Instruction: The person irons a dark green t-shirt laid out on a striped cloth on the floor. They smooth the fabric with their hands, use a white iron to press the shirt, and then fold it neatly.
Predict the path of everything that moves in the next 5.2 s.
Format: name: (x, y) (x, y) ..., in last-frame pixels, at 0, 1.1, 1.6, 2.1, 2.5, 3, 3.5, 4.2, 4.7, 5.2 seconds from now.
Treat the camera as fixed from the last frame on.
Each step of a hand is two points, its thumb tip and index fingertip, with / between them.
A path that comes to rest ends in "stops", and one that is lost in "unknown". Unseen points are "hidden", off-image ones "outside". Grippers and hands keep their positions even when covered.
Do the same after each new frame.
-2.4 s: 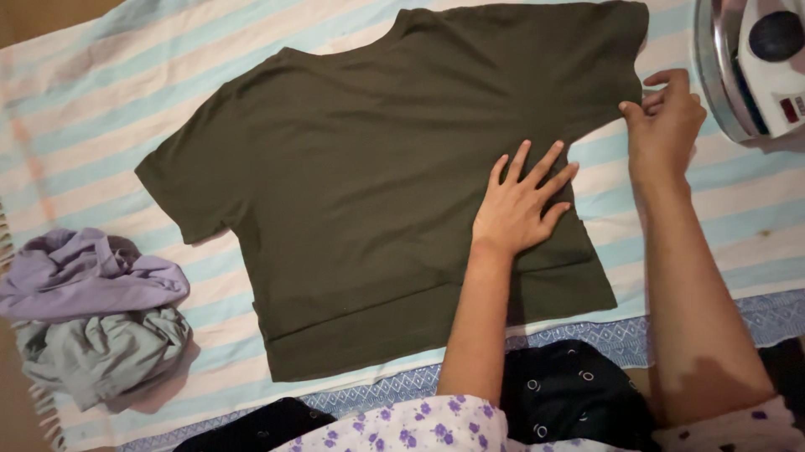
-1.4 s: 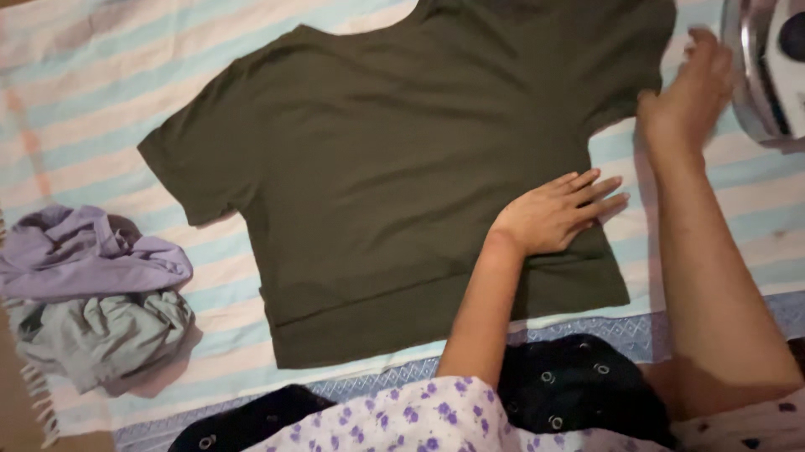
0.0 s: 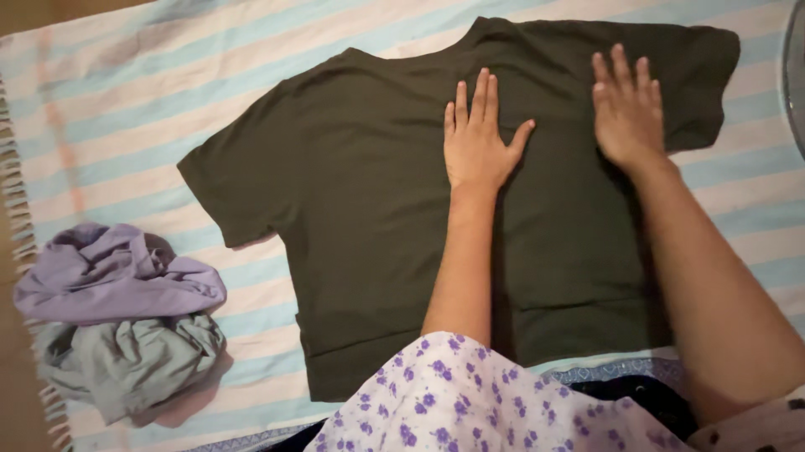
left hand: (532, 122)/(490, 73) (518, 124)/(479, 76) (514, 122)/(476, 73) (518, 123)/(474, 72) (511, 116)/(468, 65) (514, 112)/(472, 64) (624, 154)/(611, 113) (636, 168)/(610, 121) (612, 170)/(615, 150) (623, 214)/(633, 197)

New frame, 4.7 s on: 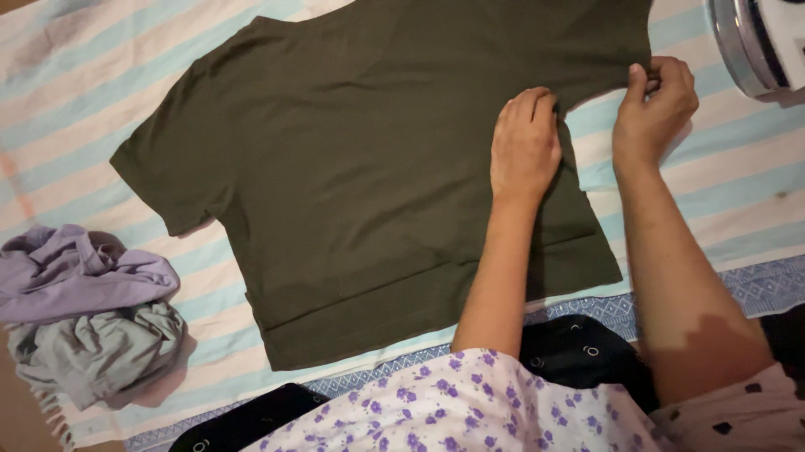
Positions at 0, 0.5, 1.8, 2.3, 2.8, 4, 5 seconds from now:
left hand: (550, 119)/(551, 96) (566, 166)/(575, 147) (528, 61)/outside (525, 60)/outside (521, 62)/outside (492, 37)/outside (510, 33)/outside

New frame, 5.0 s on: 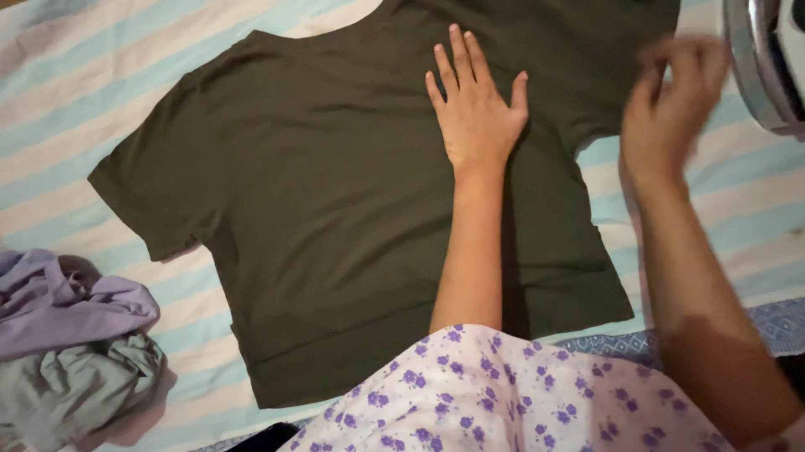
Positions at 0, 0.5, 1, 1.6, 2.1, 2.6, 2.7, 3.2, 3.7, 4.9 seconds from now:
white electric iron: (771, 60) (771, 60) (771, 60) (771, 60) outside outside outside (793, 27) (488, 142) (417, 104)
left hand: (520, 74)/(463, 32) (519, 89)/(462, 44) (519, 79)/(459, 31) (525, 87)/(482, 23) (431, 121)/(389, 75) (506, 137)/(480, 70) (504, 127)/(477, 58) (449, 123)/(406, 42) (332, 220)/(267, 154) (342, 239)/(294, 182)

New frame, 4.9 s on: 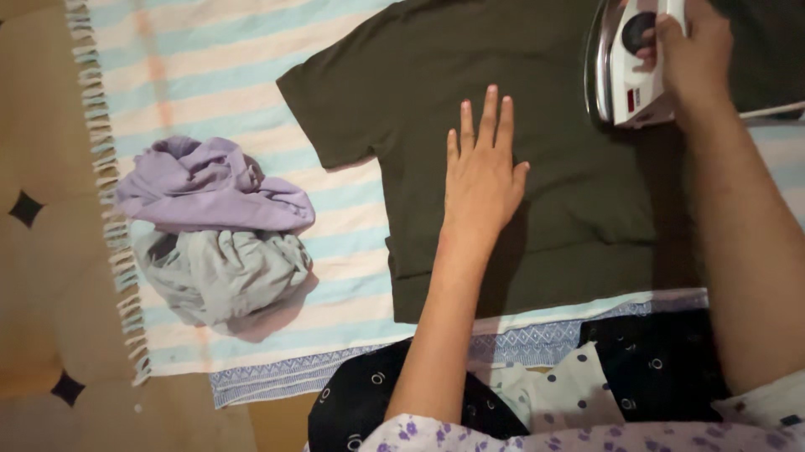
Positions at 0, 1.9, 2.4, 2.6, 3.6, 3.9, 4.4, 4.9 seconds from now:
white electric iron: (635, 48) (657, 79) (644, 85) (647, 81) (648, 75) (651, 71) (658, 54) (660, 41)
left hand: (524, 167)/(504, 99) (484, 123)/(459, 60) (471, 142)/(448, 74) stops
right hand: (667, 22)/(654, 11) (711, 48)/(707, 52) (672, 68)/(709, 27) (671, 65)/(708, 24) (675, 60)/(711, 18) (678, 57)/(717, 12) (684, 38)/outside (687, 22)/outside

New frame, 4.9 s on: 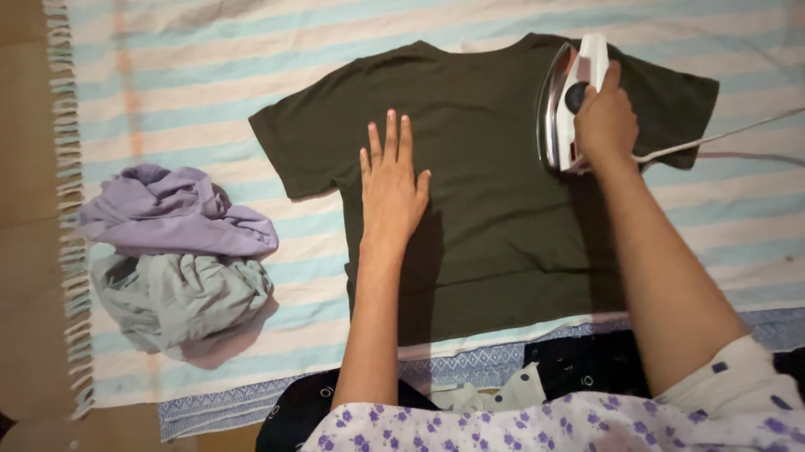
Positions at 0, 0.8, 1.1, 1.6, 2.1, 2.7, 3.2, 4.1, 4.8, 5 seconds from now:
white electric iron: (574, 104) (580, 113) (581, 104) (587, 143) (586, 106) (580, 129) (575, 127) (567, 137) (570, 81) (565, 96)
right hand: (589, 91)/(617, 63) (595, 97)/(626, 71) (596, 90)/(627, 64) (602, 132)/(633, 106) (602, 89)/(634, 63) (598, 113)/(628, 89) (592, 110)/(620, 84) (583, 125)/(603, 94) (586, 59)/(609, 29) (581, 80)/(598, 47)

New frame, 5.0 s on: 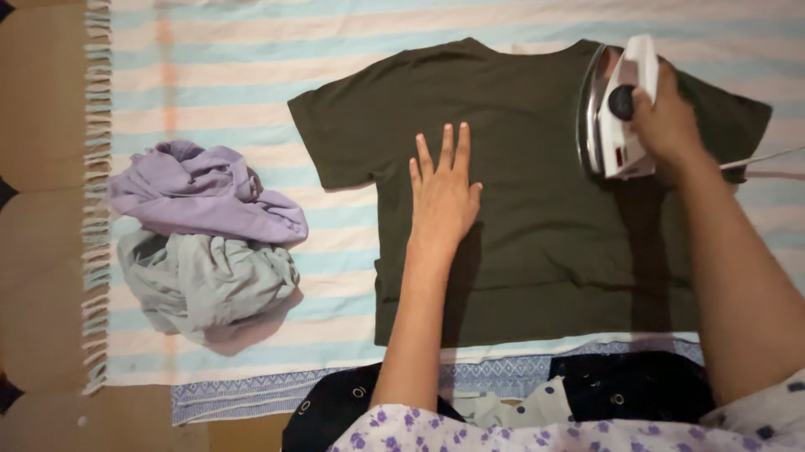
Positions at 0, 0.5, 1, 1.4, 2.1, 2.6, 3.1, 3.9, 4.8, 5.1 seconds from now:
white electric iron: (619, 109) (609, 134) (609, 100) (610, 155) (631, 117) (630, 159) (647, 117) (624, 137) (597, 168) (592, 126)
right hand: (640, 95)/(660, 63) (628, 122)/(645, 88) (630, 82)/(649, 50) (629, 143)/(660, 117) (652, 101)/(690, 77) (652, 142)/(688, 122) (669, 99)/(709, 75) (646, 121)/(677, 95) (613, 155)/(639, 128) (610, 109)/(636, 83)

